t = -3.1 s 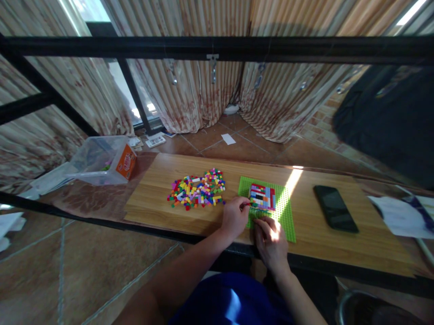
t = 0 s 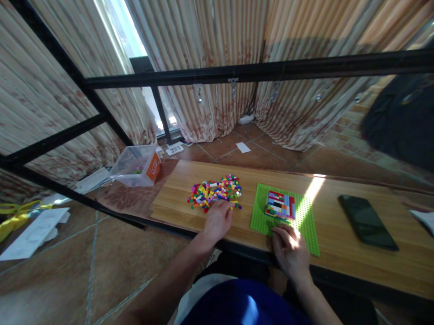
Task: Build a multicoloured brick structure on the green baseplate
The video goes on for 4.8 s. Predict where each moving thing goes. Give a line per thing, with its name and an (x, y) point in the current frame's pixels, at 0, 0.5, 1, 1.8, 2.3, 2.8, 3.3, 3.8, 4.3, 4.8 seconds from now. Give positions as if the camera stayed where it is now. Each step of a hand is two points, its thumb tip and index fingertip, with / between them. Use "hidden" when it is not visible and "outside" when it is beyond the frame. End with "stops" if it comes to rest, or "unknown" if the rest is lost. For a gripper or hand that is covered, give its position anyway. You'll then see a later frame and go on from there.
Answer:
left hand: (230, 211)/(235, 207) (240, 207)/(242, 209) (263, 209)/(264, 211) (264, 210)/(269, 200) (262, 210)/(266, 199) (268, 205)/(265, 199) (267, 205)/(268, 202) (261, 200)/(264, 202) (234, 215)/(237, 214) (227, 213)/(230, 212)
right hand: (275, 235)/(272, 231) (274, 234)/(271, 230) (274, 233)/(270, 229) (274, 232)/(270, 229) (274, 232)/(270, 228) (274, 233)/(270, 229) (275, 233)/(270, 229) (275, 234)/(270, 230) (275, 235)/(274, 228) (291, 223)/(302, 199)

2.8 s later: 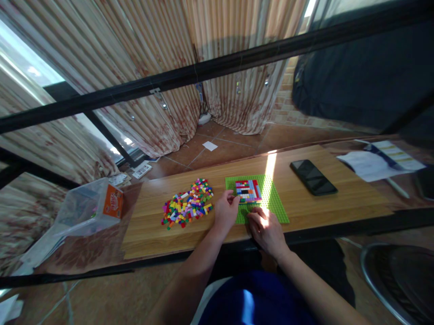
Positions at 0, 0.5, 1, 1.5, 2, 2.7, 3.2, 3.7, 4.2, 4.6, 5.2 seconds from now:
green baseplate with brick structure: (254, 199) (254, 199) (254, 199) (261, 201) (259, 203) (268, 200) (258, 200) (254, 203) (249, 209) stops
long yellow brick: hidden hidden hidden (208, 208) (208, 208) (208, 208) (208, 208) (208, 208) (208, 208) (209, 209) (205, 223)
left hand: (238, 197)/(235, 192) (238, 197)/(238, 193) (231, 195)/(235, 195) (211, 220)/(214, 217) (204, 221)/(207, 218) (204, 222)/(208, 219) (204, 222)/(207, 219) (204, 223)/(208, 221) (166, 225)/(167, 220) (164, 224)/(164, 219) (204, 228)/(206, 224)
right hand: (251, 220)/(247, 218) (251, 220)/(247, 218) (252, 221)/(247, 219) (252, 223)/(249, 216) (262, 204)/(263, 180) (256, 198)/(274, 178) (268, 209)/(276, 188) (253, 204)/(254, 187) (235, 210)/(233, 196) (211, 211)/(207, 209) (205, 225)/(203, 221)

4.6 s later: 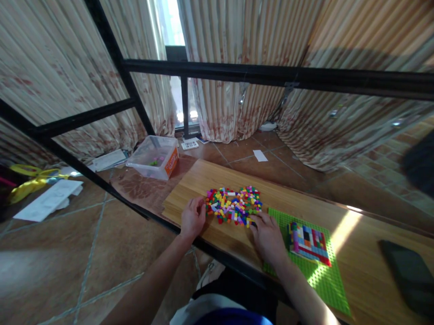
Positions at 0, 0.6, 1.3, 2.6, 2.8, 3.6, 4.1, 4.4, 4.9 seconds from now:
long yellow brick: (250, 220) (250, 235) (257, 241) (237, 224) (240, 225) (241, 229) (241, 230) stops
left hand: (204, 205)/(205, 200) (248, 239)/(250, 235) (264, 248)/(256, 252) (241, 228)/(236, 229) (245, 229)/(238, 232) (241, 234)/(238, 238) (240, 235)/(238, 238) (243, 236)/(238, 238) (245, 238)/(240, 239)
right hand: (253, 224)/(248, 218) (250, 237)/(246, 230) (263, 241)/(253, 246) (258, 209)/(255, 206) (256, 195)/(256, 188) (240, 205)/(236, 198) (237, 192)/(232, 190) (247, 198)/(239, 195) (243, 234)/(236, 233)

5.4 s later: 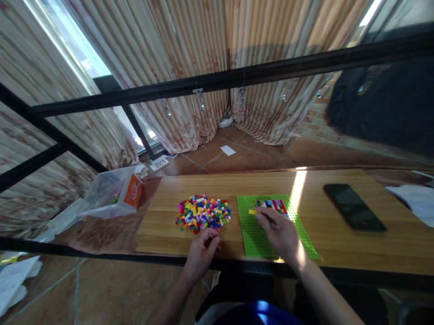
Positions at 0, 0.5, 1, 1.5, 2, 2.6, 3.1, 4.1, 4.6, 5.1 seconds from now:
long yellow brick: (253, 212) (274, 200) (261, 199) stops
yellow brick: hidden hidden hidden hidden hidden hidden hidden hidden (198, 216) (232, 222)
left hand: (220, 238)/(218, 240) (220, 239)/(219, 240) (219, 239)/(219, 240) (220, 240)/(219, 241) (221, 240)/(221, 240) (222, 241)/(222, 243) (222, 242)/(222, 243) (179, 215)/(184, 204) (180, 215)/(185, 207) (177, 215)/(181, 206)
right hand: (256, 216)/(251, 212) (274, 203)/(272, 199) (262, 198)/(258, 196) (264, 200)/(260, 202) (266, 201)/(261, 203) (266, 202)/(262, 204) (265, 204)/(262, 202) (199, 218)/(195, 210) (197, 219)/(194, 215) (231, 228)/(229, 217)

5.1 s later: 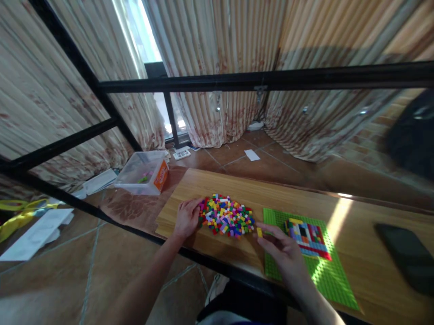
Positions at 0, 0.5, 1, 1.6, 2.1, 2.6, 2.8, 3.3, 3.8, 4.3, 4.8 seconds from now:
yellow brick: (260, 232) (317, 241) (310, 225) (305, 224) (297, 222) (297, 221) (293, 222) (292, 222) (292, 222) (292, 221) hidden
right hand: (259, 239)/(256, 227) (323, 244)/(317, 237) (318, 228)/(309, 221) (315, 230)/(308, 226) (301, 222)/(291, 219) (306, 221)/(302, 217) (299, 217)/(297, 213) (296, 216)/(290, 218) stops

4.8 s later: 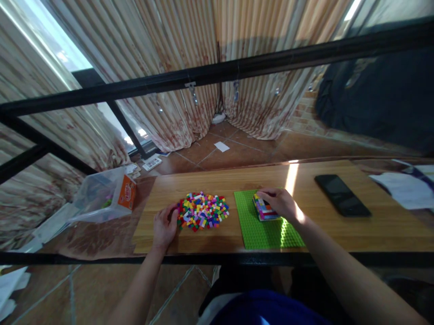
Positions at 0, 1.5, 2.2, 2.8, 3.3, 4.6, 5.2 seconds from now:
small red brick: hidden hidden (181, 206) (181, 205) (202, 215) (222, 231) (221, 223)
left hand: (177, 211)/(178, 206) (177, 213)/(179, 206) (180, 212)/(181, 199) (181, 208)/(183, 205) (207, 218)/(203, 213) (225, 233)/(223, 233) (218, 224)/(218, 221)
right hand: (258, 193)/(256, 196) (257, 196)/(259, 199) (256, 196)/(259, 200) (256, 196)/(259, 200) (246, 206)/(246, 201) (222, 231)/(221, 236) (224, 225)/(222, 224)

